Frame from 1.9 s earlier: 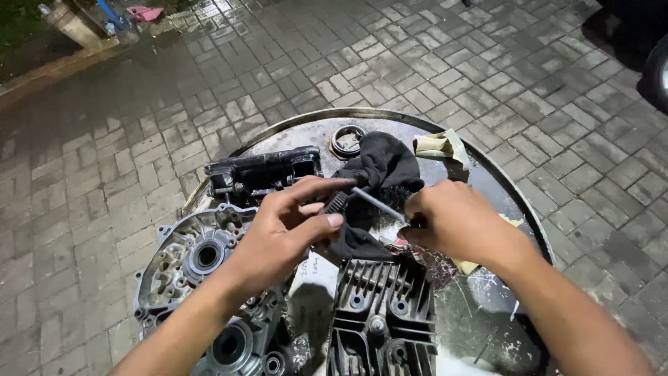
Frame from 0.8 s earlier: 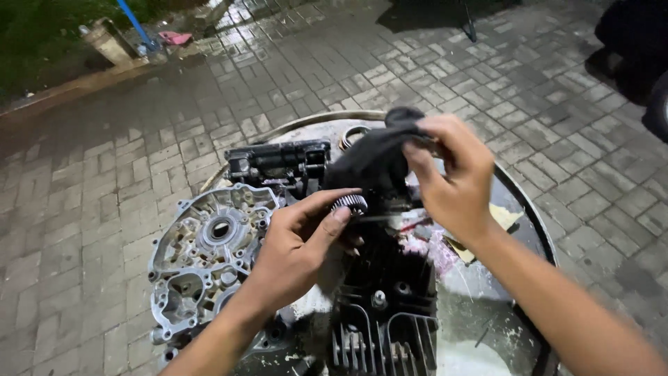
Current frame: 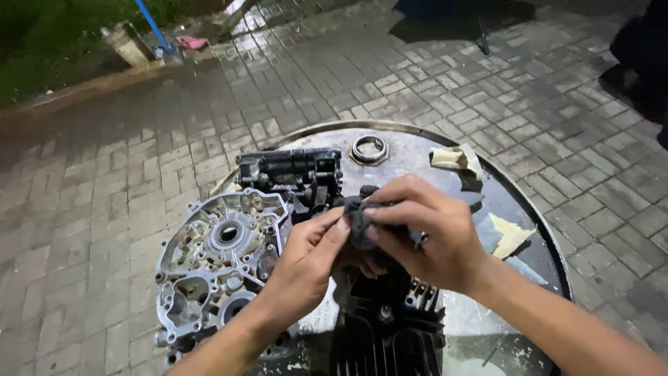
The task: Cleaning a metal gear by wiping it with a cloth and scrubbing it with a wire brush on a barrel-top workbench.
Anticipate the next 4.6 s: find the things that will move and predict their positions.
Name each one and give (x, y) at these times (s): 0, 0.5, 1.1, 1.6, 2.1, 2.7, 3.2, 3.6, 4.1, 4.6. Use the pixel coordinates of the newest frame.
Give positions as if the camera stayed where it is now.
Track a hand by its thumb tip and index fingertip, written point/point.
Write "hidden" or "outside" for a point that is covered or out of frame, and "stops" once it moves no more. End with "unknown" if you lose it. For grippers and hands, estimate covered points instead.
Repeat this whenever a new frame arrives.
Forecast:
small metal gear: (364, 220) (367, 221) (383, 240) (384, 236) (396, 236) (407, 235) (374, 216) (356, 221) hidden hidden
dark grey cloth: (371, 221) (406, 205) (398, 239) (423, 199) (371, 232) (389, 245) (361, 247) (345, 243) (372, 224) (378, 252)
left hand: (352, 215)/(380, 227) (351, 224)/(378, 202) (376, 251)/(388, 229) (369, 249)/(385, 223) (357, 259)/(354, 231) (399, 279)/(387, 224) (336, 209)/(332, 237) (300, 190)/(311, 210) (343, 239)/(378, 223) (359, 257)/(364, 213)
right hand: (372, 229)/(370, 216) (440, 178)/(432, 171) (407, 217)/(407, 217) (482, 166)/(472, 168) (372, 261)/(359, 192) (414, 197)/(429, 225) (392, 195)/(388, 213) (375, 205)/(366, 221) (392, 201)/(368, 202) (385, 206)/(397, 241)

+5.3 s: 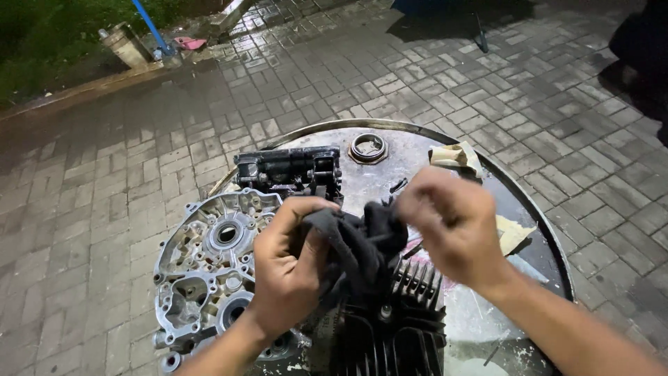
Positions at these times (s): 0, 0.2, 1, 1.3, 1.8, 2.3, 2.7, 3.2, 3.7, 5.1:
small metal gear: hidden hidden (365, 224) (378, 232) (378, 237) (372, 233) (373, 231) (375, 240) (376, 247) (378, 246)
dark grey cloth: (357, 245) (358, 265) (354, 253) (359, 257) (357, 259) (354, 257) (356, 257) (354, 251) (355, 253) (357, 262)
left hand: (327, 228)/(337, 219) (345, 237)/(358, 220) (347, 254)/(340, 214) (355, 247)/(356, 211) (343, 249)/(355, 226) (345, 246)/(350, 222) (352, 248)/(358, 222) (351, 258)/(356, 230) (351, 255)/(351, 232) (349, 260)/(360, 230)
right hand: (408, 206)/(402, 220) (365, 246)/(369, 257) (365, 247)/(360, 228) (372, 249)/(368, 231) (384, 253)/(382, 232) (374, 249)/(370, 220) (369, 249)/(367, 228) (372, 260)/(377, 231) stops

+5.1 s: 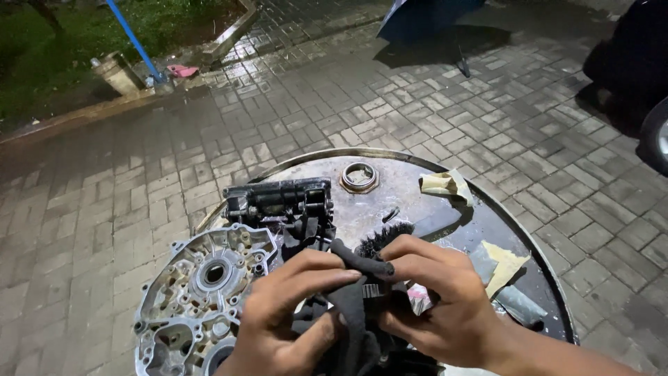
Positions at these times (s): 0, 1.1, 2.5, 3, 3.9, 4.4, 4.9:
dark grey cloth: (351, 311) (350, 314) (353, 317) (357, 320) (354, 319) (354, 319) (359, 322)
left hand: (343, 311)/(353, 275) (353, 315)/(349, 291) (346, 304)/(346, 283) (351, 312)/(360, 282) (345, 299)/(356, 271) (347, 297)/(358, 271) (350, 303)/(358, 276)

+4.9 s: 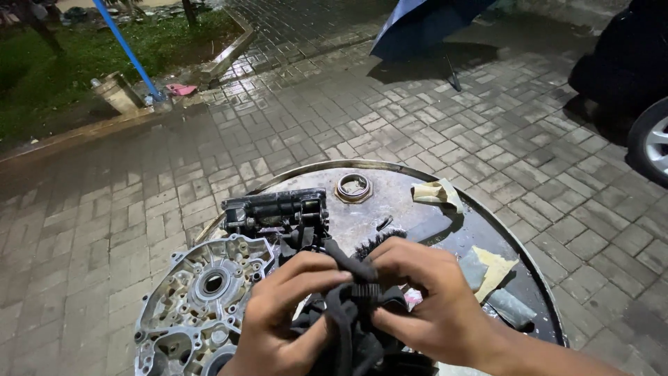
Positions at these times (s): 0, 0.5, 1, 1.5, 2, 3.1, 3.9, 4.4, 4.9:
small metal gear: (364, 291) (368, 296) (361, 290) (365, 290) (364, 290) (366, 281) (369, 298) (371, 301) (388, 239)
dark grey cloth: (351, 322) (351, 323) (345, 322) (342, 324) (344, 327) (348, 321) (338, 332) (342, 328) (302, 278)
left hand: (341, 302)/(349, 278) (333, 312)/(350, 286) (335, 302)/(346, 276) (332, 296)/(346, 274) (335, 301)/(348, 276) (337, 295)/(350, 272) (338, 312)/(337, 289) (340, 308)/(344, 302) (249, 262)/(261, 214)
right hand: (360, 305)/(367, 285) (354, 305)/(365, 287) (360, 299)/(367, 277) (362, 300)/(363, 278) (364, 300)/(368, 278) (371, 295)/(371, 273) (363, 303)/(380, 280) (365, 302)/(375, 290) (383, 253)/(404, 228)

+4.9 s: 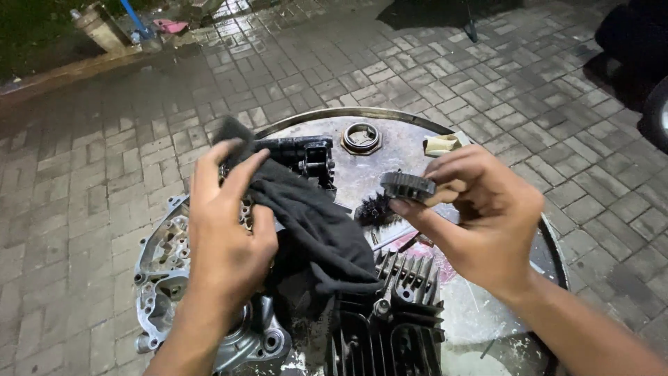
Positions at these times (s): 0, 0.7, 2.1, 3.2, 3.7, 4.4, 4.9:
small metal gear: (407, 187) (354, 231) (363, 249) (366, 253) (362, 247) stops
dark grey cloth: (311, 225) (278, 203) stops
left hand: (253, 205)/(265, 154) (359, 254)/(354, 220) (352, 268)/(368, 233) (363, 270)/(373, 243) (361, 270)/(371, 234) (359, 266)/(369, 230) (359, 264)/(375, 227)
right hand: (400, 203)/(426, 176) (426, 237)/(417, 235) (399, 248)/(402, 241) (393, 250)/(401, 272) (388, 242)/(399, 264) stops

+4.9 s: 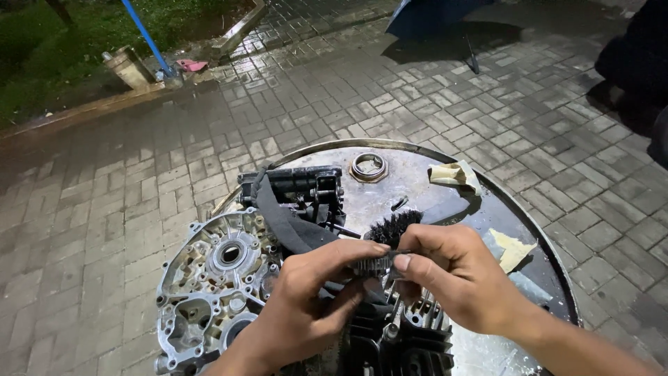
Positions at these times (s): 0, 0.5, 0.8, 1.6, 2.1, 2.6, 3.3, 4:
right hand: (394, 260)/(403, 283) (395, 260)/(404, 281) (397, 255)/(408, 279) (395, 260)/(407, 285) (396, 261)/(406, 286) (394, 266)/(408, 291) (398, 257)/(408, 284) (409, 262)/(412, 285)

